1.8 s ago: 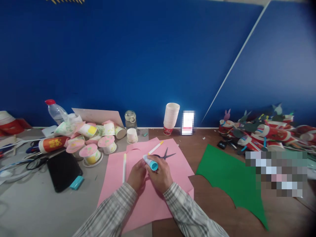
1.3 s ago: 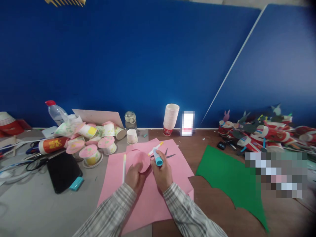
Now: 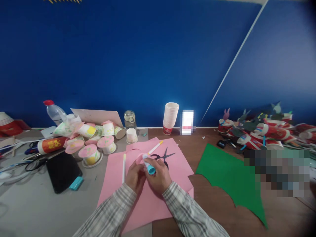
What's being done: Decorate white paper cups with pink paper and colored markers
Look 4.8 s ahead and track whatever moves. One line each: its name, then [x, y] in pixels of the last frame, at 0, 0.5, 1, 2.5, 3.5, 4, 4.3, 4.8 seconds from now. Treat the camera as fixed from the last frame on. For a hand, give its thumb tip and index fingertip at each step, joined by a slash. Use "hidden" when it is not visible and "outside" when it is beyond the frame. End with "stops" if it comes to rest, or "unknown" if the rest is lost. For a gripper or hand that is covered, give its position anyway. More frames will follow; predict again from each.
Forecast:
blue glue stick: [149, 165] [150, 166] [151, 161] [152, 166] [159, 157] [157, 158] [152, 166] [149, 166]
pink paper circle: [141, 163] [141, 165] [143, 161] [145, 166] [146, 167] [146, 168] [145, 167] [142, 165]
left hand: [146, 164]/[145, 158] [132, 154]/[145, 154] [131, 155]/[145, 153] [146, 164]/[147, 155] unknown
right hand: [145, 168]/[143, 160] [146, 168]/[143, 161] [148, 164]/[147, 157] [154, 170]/[145, 164] [155, 162]/[157, 150] [154, 163]/[154, 151] [148, 169]/[146, 161] [146, 167]/[142, 162]

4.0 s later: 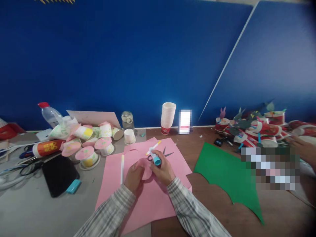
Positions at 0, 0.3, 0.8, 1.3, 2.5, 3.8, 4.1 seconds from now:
blue glue stick: [155, 158] [150, 166] [147, 166] [147, 167] [161, 151] [153, 131] [152, 132]
right hand: [152, 164]/[152, 151] [147, 169]/[145, 161] [144, 168]/[141, 162] [146, 168]/[143, 162] [159, 156]/[161, 148] [151, 129]/[152, 127] [152, 136]/[153, 135]

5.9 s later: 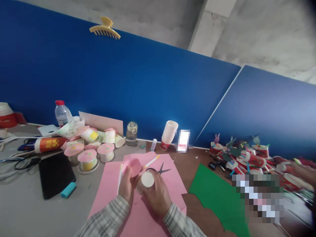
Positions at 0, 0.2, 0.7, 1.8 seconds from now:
pink paper circle: [133, 167] [136, 168] [140, 170] [147, 173]
small white paper cup: [146, 176] [143, 183] [143, 186] [146, 180]
left hand: [130, 166]/[140, 166] [133, 167]/[142, 166] [138, 171]/[140, 163] [151, 188]/[145, 167]

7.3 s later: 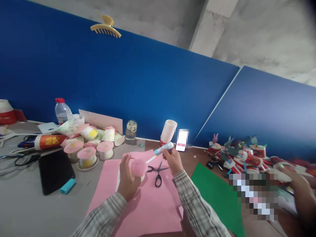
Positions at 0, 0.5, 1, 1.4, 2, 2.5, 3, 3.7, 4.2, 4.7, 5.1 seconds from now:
blue glue stick: [164, 149] [155, 172] [157, 172] [157, 173] [156, 174] [164, 157] [151, 140] stops
yellow marker with white barrel: [152, 159] [152, 159] [152, 159] [152, 159] [152, 159] [152, 159] [152, 159] [152, 159] [159, 142] [143, 176] [142, 172]
yellow marker cap: [156, 155] [156, 155] [156, 155] [156, 155] [156, 155] [156, 155] [156, 155] hidden hidden hidden [146, 190]
left hand: [139, 175]/[131, 157] [151, 183]/[146, 177] [150, 182]/[148, 176] [147, 182]/[147, 175] [149, 184]/[146, 176] [128, 170]/[128, 156] [144, 176]/[133, 157] [144, 177]/[132, 160] [144, 177]/[134, 159] [143, 178]/[145, 176] [142, 176]/[146, 178]
right hand: [162, 148]/[162, 150] [154, 172]/[153, 174] [157, 172]/[154, 173] [157, 172]/[154, 173] [156, 174]/[154, 174] [162, 155]/[162, 159] [149, 140]/[151, 139] [152, 151]/[153, 147] [160, 147]/[159, 146] [150, 183]/[144, 189] [149, 188]/[143, 200]

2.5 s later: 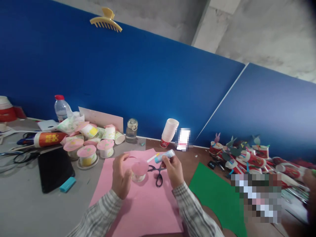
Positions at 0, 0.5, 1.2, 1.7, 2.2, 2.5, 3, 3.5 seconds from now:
blue glue stick: [165, 156] [151, 139] stops
yellow marker with white barrel: [152, 158] [152, 158] [152, 158] [160, 141] [144, 176] [142, 172] [141, 170] [123, 150]
yellow marker cap: [157, 154] [157, 154] hidden hidden hidden [147, 190] [145, 189] hidden
left hand: [128, 169]/[128, 155] [145, 176]/[133, 156] [144, 176]/[132, 159] [144, 176]/[134, 158] [144, 177]/[146, 176] [143, 175]/[147, 178] [143, 173]/[146, 181] [116, 146]/[122, 153]
right hand: [162, 154]/[162, 159] [150, 139]/[151, 137] [152, 150]/[153, 146] [160, 146]/[160, 145] [151, 183]/[145, 188] [150, 188]/[144, 200] [149, 188]/[144, 206] unknown

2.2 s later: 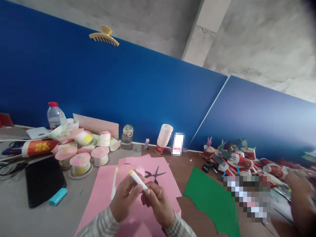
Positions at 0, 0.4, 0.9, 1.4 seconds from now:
yellow marker with white barrel: [140, 182] [139, 177] [138, 176] [121, 155]
left hand: [140, 183]/[142, 182] [139, 181]/[143, 184] [139, 179]/[142, 187] [112, 152]/[118, 160]
right hand: [147, 189]/[141, 195] [146, 194]/[140, 207] [145, 195]/[140, 214] unknown

